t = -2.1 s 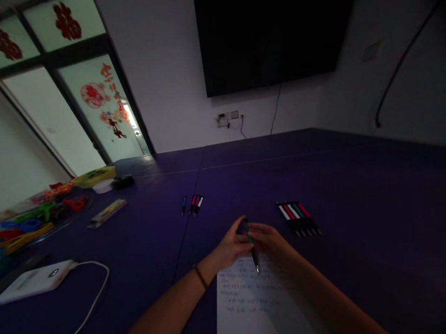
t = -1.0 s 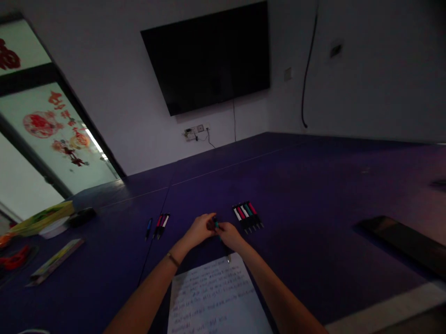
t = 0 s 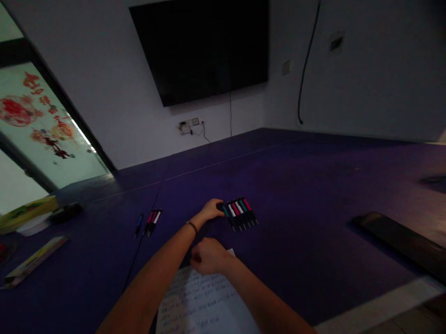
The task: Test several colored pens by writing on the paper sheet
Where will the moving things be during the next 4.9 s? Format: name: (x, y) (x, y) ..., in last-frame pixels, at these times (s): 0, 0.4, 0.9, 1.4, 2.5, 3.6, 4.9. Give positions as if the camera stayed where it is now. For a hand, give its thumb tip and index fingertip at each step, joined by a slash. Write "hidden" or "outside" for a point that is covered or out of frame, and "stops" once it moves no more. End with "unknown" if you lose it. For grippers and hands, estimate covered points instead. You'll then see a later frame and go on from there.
left hand: (224, 216)/(225, 203) (225, 215)/(222, 203) (223, 216)/(223, 206) (225, 215)/(225, 205) (226, 214)/(225, 204) (185, 225)/(186, 217) (162, 237)/(163, 229)
right hand: (193, 263)/(194, 264) (194, 262)/(194, 263) (194, 263)/(194, 263) (194, 261)/(194, 263) (194, 261)/(195, 263) (196, 282)/(195, 266) (192, 267)/(186, 260)

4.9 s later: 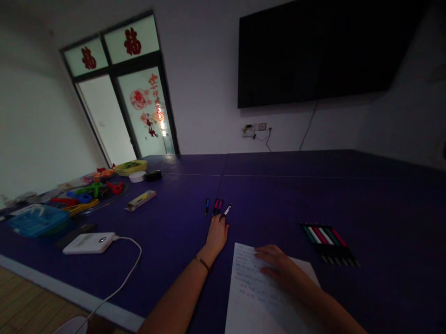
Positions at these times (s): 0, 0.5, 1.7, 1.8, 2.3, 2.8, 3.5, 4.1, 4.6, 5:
white pen with black grip: (226, 212) (224, 213) (275, 238) (276, 243) (273, 260) (273, 261) (270, 260) stops
left hand: (227, 226)/(227, 219) (227, 226)/(229, 226) (266, 255)/(267, 248) (270, 260)/(271, 254) (277, 272)/(282, 270) (274, 269)/(274, 258) (250, 238)/(277, 257) (249, 237)/(275, 256) (248, 236)/(276, 256) (270, 262)/(277, 258)
right hand: (261, 269)/(253, 259) (262, 269)/(253, 258) (276, 240)/(268, 233) (283, 236)/(275, 231) (272, 243)/(269, 240) (279, 239)/(270, 237) (287, 235)/(269, 235) stops

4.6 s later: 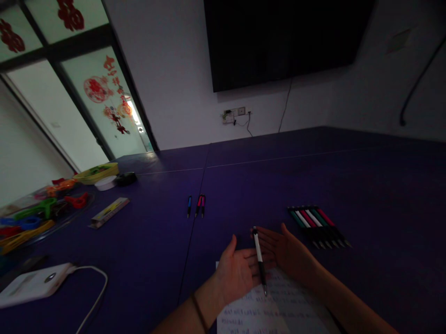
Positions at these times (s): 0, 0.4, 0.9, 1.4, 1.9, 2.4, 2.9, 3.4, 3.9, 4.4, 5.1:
white pen with black grip: (259, 258) (260, 258) (257, 258) (257, 256) (256, 255) (257, 256) (257, 256) (257, 258) (242, 242) (247, 240) (249, 244)
left hand: (235, 235)/(266, 252) (260, 262)/(267, 255) (261, 268)/(260, 250) (260, 267)/(262, 250) (258, 258)/(265, 249) (255, 254)/(263, 249) (256, 255)/(264, 249) (259, 258)/(262, 249) (247, 247)/(242, 238) (243, 241)/(242, 240) (244, 241)/(247, 246)
right hand: (276, 225)/(257, 229) (273, 226)/(256, 229) (268, 231)/(256, 233) (266, 238)/(256, 232) (269, 230)/(255, 231) (270, 229)/(256, 231) (270, 229)/(256, 231) (269, 230)/(255, 233) (264, 238)/(254, 237) (265, 236)/(265, 243) (267, 236)/(275, 256)

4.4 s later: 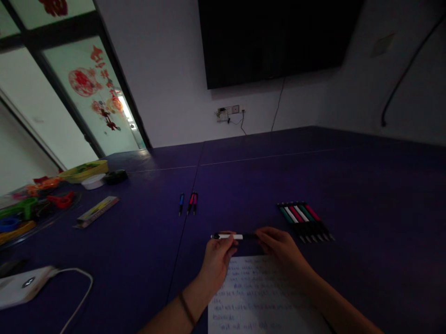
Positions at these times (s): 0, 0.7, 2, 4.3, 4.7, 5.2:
right hand: (255, 232)/(255, 238) (256, 231)/(264, 251) (257, 234)/(266, 252) (275, 242)/(276, 253) (263, 227)/(276, 255) (255, 234)/(266, 253)

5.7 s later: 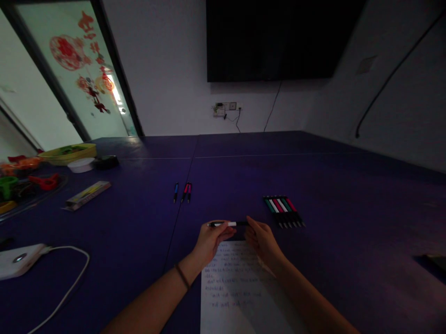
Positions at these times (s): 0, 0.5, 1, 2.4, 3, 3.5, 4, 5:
white pen with black grip: (233, 224) (231, 223) (231, 221) (236, 226) (228, 221) (228, 220) (236, 227) (241, 230)
left hand: (228, 223)/(228, 224) (225, 221)/(225, 221) (225, 221)/(225, 220) (233, 228)/(232, 224) (224, 221)/(224, 220) (224, 221)/(224, 219) (233, 229)/(233, 225) (238, 233)/(239, 239)
right hand: (247, 216)/(255, 234) (248, 215)/(248, 233) (245, 220)/(244, 222) (246, 218)/(243, 224) unknown

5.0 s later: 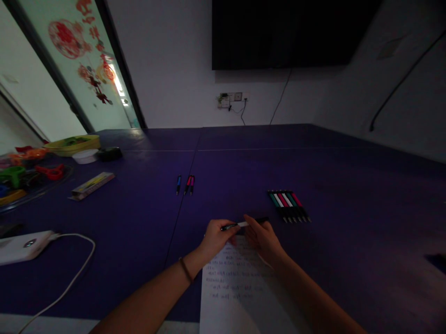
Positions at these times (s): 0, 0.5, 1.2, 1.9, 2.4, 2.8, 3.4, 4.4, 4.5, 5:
white pen with black grip: (244, 224) (243, 225) (244, 226) (238, 218) (234, 218) stops
left hand: (240, 227)/(241, 232) (238, 224)/(235, 240) (239, 225)/(238, 237) (234, 222)/(232, 221) (226, 214)/(227, 212) (225, 211)/(225, 215) stops
right hand: (245, 216)/(258, 232) (243, 218)/(257, 233) (246, 216)/(257, 230) (255, 208)/(248, 223) (242, 220)/(240, 229) (240, 219)/(239, 228) (240, 219)/(237, 229) (239, 222)/(236, 232) (236, 227)/(238, 232) (235, 226)/(236, 231)

